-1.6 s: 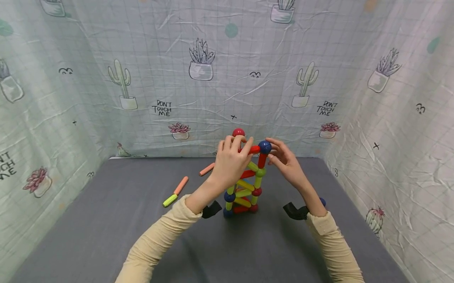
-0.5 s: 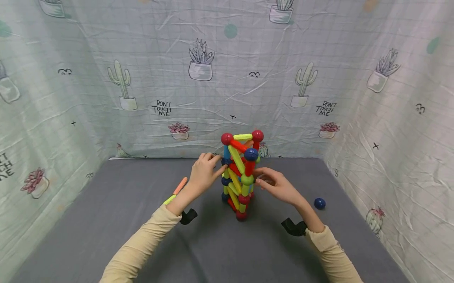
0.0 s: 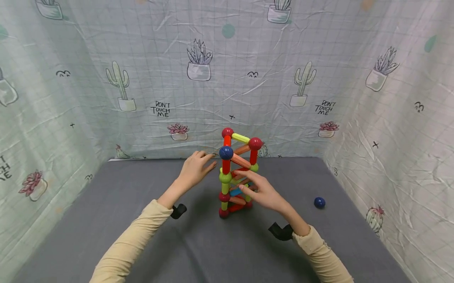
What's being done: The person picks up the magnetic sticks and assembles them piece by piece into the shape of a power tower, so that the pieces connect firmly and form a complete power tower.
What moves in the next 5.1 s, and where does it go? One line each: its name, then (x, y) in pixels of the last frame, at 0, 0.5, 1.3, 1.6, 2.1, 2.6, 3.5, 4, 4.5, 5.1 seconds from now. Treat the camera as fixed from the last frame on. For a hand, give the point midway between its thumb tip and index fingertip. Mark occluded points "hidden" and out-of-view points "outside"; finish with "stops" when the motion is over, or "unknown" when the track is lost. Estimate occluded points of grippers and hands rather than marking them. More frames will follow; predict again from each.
lime green magnetic stick: hidden hidden (171, 200) (171, 200) (173, 182) (210, 153) (242, 149) stops
left hand: (213, 163) (175, 193) (168, 205) (166, 203) (170, 185) (209, 157) (240, 150) (239, 149) (209, 147) (190, 170)
right hand: (235, 180) (263, 153) (258, 152) (257, 152) (257, 153) (257, 153) (256, 153) (257, 153) (257, 155) (255, 158)

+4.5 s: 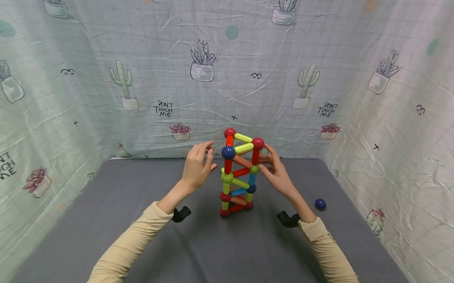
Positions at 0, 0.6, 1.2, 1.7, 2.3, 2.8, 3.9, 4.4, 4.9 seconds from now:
salmon orange magnetic stick: hidden hidden hidden (185, 182) (200, 149) (223, 113) (231, 111) stops
left hand: (212, 147) (193, 170) (183, 186) (184, 183) (200, 150) (222, 111) (219, 123) (203, 154) (202, 165)

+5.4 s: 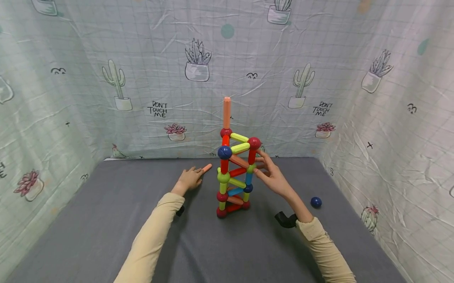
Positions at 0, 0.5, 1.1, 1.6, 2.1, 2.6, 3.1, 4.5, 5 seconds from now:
magnetic stick and ball tower: (236, 175) (236, 175) (236, 175) (236, 175) (236, 175) (236, 175) (236, 175) (243, 173) (252, 170)
red magnetic stick: (226, 141) (226, 141) (226, 141) (226, 141) (226, 141) hidden hidden (235, 139) (248, 137)
lime green magnetic stick: (240, 148) (240, 148) (240, 148) (240, 148) (240, 148) (240, 148) (240, 148) (249, 147) (259, 146)
salmon orange magnetic stick: (227, 112) (227, 112) (227, 112) (227, 112) (227, 112) (227, 112) (227, 112) (237, 112) (255, 110)
salmon orange magnetic stick: (206, 169) (203, 173) (201, 175) (201, 165) (206, 136) (243, 123) (255, 123) (264, 122) (277, 122)
left hand: (202, 176) (200, 177) (196, 179) (199, 168) (208, 136) (244, 124) (255, 122) (231, 174) (239, 168)
right hand: (254, 160) (254, 160) (254, 161) (254, 161) (254, 161) (254, 160) (254, 160) (257, 167) (268, 169)

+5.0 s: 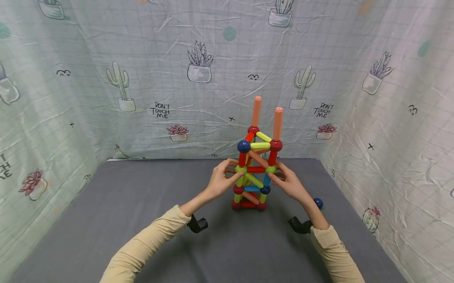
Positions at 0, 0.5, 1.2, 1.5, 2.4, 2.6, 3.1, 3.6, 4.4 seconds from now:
lime green magnetic stick: hidden (224, 179) (222, 172) (223, 176) (219, 175) (221, 160) (230, 128) (246, 126) (247, 125)
left hand: (240, 169) (224, 169) (227, 181) (221, 184) (215, 174) (220, 163) (231, 127) (247, 127) (247, 127)
right hand: (269, 169) (271, 163) (271, 164) (270, 165) (270, 164) (270, 164) (270, 164) (270, 165) (286, 173)

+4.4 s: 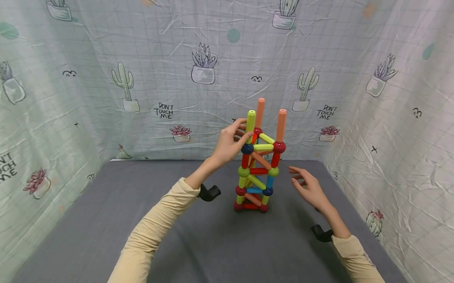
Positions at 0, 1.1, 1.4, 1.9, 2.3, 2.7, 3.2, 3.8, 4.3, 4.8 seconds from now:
dark blue magnetic ball: hidden (320, 205) (319, 206) (311, 175) (310, 127) (276, 105) (260, 103) stops
right hand: (289, 174) (313, 203) (316, 208) (305, 175) (307, 129) (277, 106) (260, 102) (272, 88) (267, 90) (267, 96)

